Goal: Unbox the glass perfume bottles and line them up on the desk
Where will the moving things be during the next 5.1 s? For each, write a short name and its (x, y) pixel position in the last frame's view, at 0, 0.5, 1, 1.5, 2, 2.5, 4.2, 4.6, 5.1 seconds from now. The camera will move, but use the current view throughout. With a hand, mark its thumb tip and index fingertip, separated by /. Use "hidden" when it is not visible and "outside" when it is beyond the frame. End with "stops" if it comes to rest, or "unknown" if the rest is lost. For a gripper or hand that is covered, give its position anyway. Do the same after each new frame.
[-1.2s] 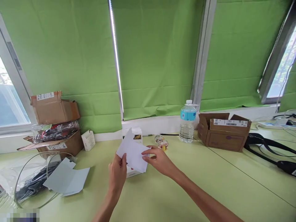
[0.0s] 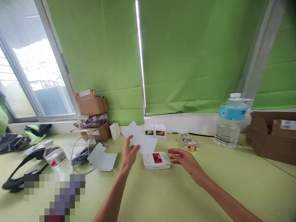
white folded paper insert: (140, 138) (103, 151) (105, 158) (105, 159) (101, 158) stops
white perfume box with red picture: (156, 160) (156, 160) (156, 160) (156, 160) (152, 161) (149, 157) (114, 129) stops
left hand: (140, 146)/(134, 137) (98, 155)/(94, 147) (93, 158)/(95, 150) (99, 152)/(98, 147) (146, 174)/(145, 159) (141, 170)/(144, 160) (120, 137)/(118, 137) (144, 137)/(144, 134) (146, 137)/(150, 131)
right hand: (171, 153)/(169, 152) (161, 170)/(159, 171) (160, 173)/(160, 175) (168, 160)/(167, 158) (166, 162)/(164, 162) (165, 159)/(158, 156) (158, 172)/(157, 179) (158, 174)/(157, 179) (159, 176)/(158, 180)

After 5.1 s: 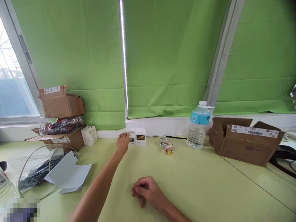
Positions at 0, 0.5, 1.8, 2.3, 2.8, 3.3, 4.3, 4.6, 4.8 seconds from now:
white perfume box with dark green picture: (130, 137) (134, 168) (138, 184) (135, 175) (141, 181) stops
left hand: (126, 142)/(130, 136) (135, 163)/(131, 161) (144, 192)/(137, 176) (142, 187)/(129, 168) (136, 181)/(136, 168) (137, 185)/(136, 168) (137, 184)/(131, 175) (136, 184)/(132, 174) (137, 188)/(133, 165)
right hand: (134, 189)/(134, 193) (145, 169)/(142, 164) (147, 187)/(151, 181) (145, 176)/(144, 179) (147, 160)/(147, 158) (148, 169)/(146, 166) (148, 168)/(157, 181) (151, 171)/(152, 173) (150, 174)/(146, 178)

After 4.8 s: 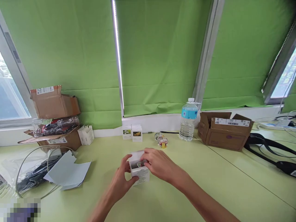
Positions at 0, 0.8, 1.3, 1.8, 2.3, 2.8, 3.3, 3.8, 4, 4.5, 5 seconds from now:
white perfume box with dark green picture: (140, 170) (137, 167) (137, 166) (136, 165) (127, 160) (123, 160) stops
round glass perfume bottle: (139, 165) hidden hidden hidden (141, 158) (145, 173) (142, 175) (143, 174) (143, 174) (141, 171) (142, 171)
silver perfume cap: hidden hidden hidden hidden (149, 154) (150, 164) (145, 165) (145, 161) (144, 161) (153, 165) (153, 172)
left hand: (136, 177)/(132, 157) (130, 174)/(135, 165) (128, 175)/(136, 167) (127, 173)/(134, 165) (119, 167)/(125, 159) (145, 183)/(142, 168) (141, 178)/(142, 171) (140, 178)/(141, 170) (140, 177)/(141, 170) (139, 175)/(138, 167) (140, 176)/(138, 170)
right hand: (147, 162)/(143, 166) (143, 165)/(142, 170) (140, 168)/(138, 171) (140, 165)/(138, 171) (148, 155)/(150, 162) (152, 166)/(154, 166) (144, 167)/(143, 164) (143, 165)/(142, 162) (144, 164)/(141, 164) (156, 168)/(153, 164) (149, 170)/(146, 161)

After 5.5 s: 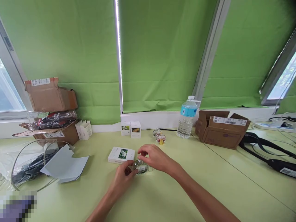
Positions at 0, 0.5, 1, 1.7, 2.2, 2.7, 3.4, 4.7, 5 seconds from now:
round glass perfume bottle: (140, 166) (139, 167) (136, 170) (136, 171) (139, 170) (138, 170) (138, 169) (158, 138) (166, 140)
left hand: (137, 170)/(137, 165) (137, 170)/(137, 164) (140, 173)/(140, 167) (141, 173)/(140, 171) (142, 173)/(139, 172) (141, 173)/(139, 169) (142, 173)/(139, 170) (139, 167)/(137, 172) (141, 170)/(138, 174)
right hand: (140, 157)/(139, 157) (139, 159)/(141, 164) (138, 163)/(141, 169) (137, 160)/(140, 167) (155, 148)/(155, 153) (153, 165)/(151, 164) (150, 158)/(152, 163) (154, 143)/(160, 133) (163, 145)/(169, 136)

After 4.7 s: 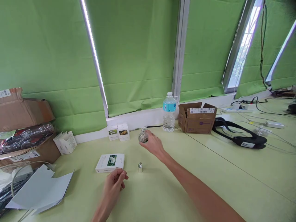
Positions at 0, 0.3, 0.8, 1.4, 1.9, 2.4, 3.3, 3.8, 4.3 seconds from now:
round glass perfume bottle: (144, 137) (152, 137) stops
left hand: (127, 171)/(127, 177) (129, 173)/(128, 178) (130, 174)/(128, 180) (131, 175)/(129, 180) stops
right hand: (141, 143)/(146, 132) (151, 142)/(155, 133) (151, 144)/(156, 136) (153, 145)/(157, 139) (142, 167)/(141, 161) (147, 153)/(145, 153) unknown

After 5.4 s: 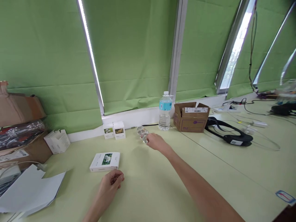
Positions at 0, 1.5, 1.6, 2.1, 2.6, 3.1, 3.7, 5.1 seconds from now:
white perfume box with dark green picture: (105, 162) (107, 162) (108, 161) (104, 157) (98, 155) (115, 163) (119, 168) (100, 172)
white folded paper insert: hidden hidden hidden hidden hidden (114, 147) (117, 149) (116, 165)
left hand: (125, 175)/(124, 179) (110, 173)/(102, 159) (110, 174)/(103, 159) (102, 166)/(100, 160) (96, 165)/(90, 160) (110, 168)/(106, 160) (114, 170)/(113, 158) (104, 164)/(107, 155)
right hand: (149, 143)/(147, 143) (120, 162)/(118, 157) (120, 160)/(118, 157) (123, 151)/(117, 148) (118, 165)/(116, 161) (122, 153)/(121, 149) (123, 144)/(123, 148) (119, 149)/(119, 155)

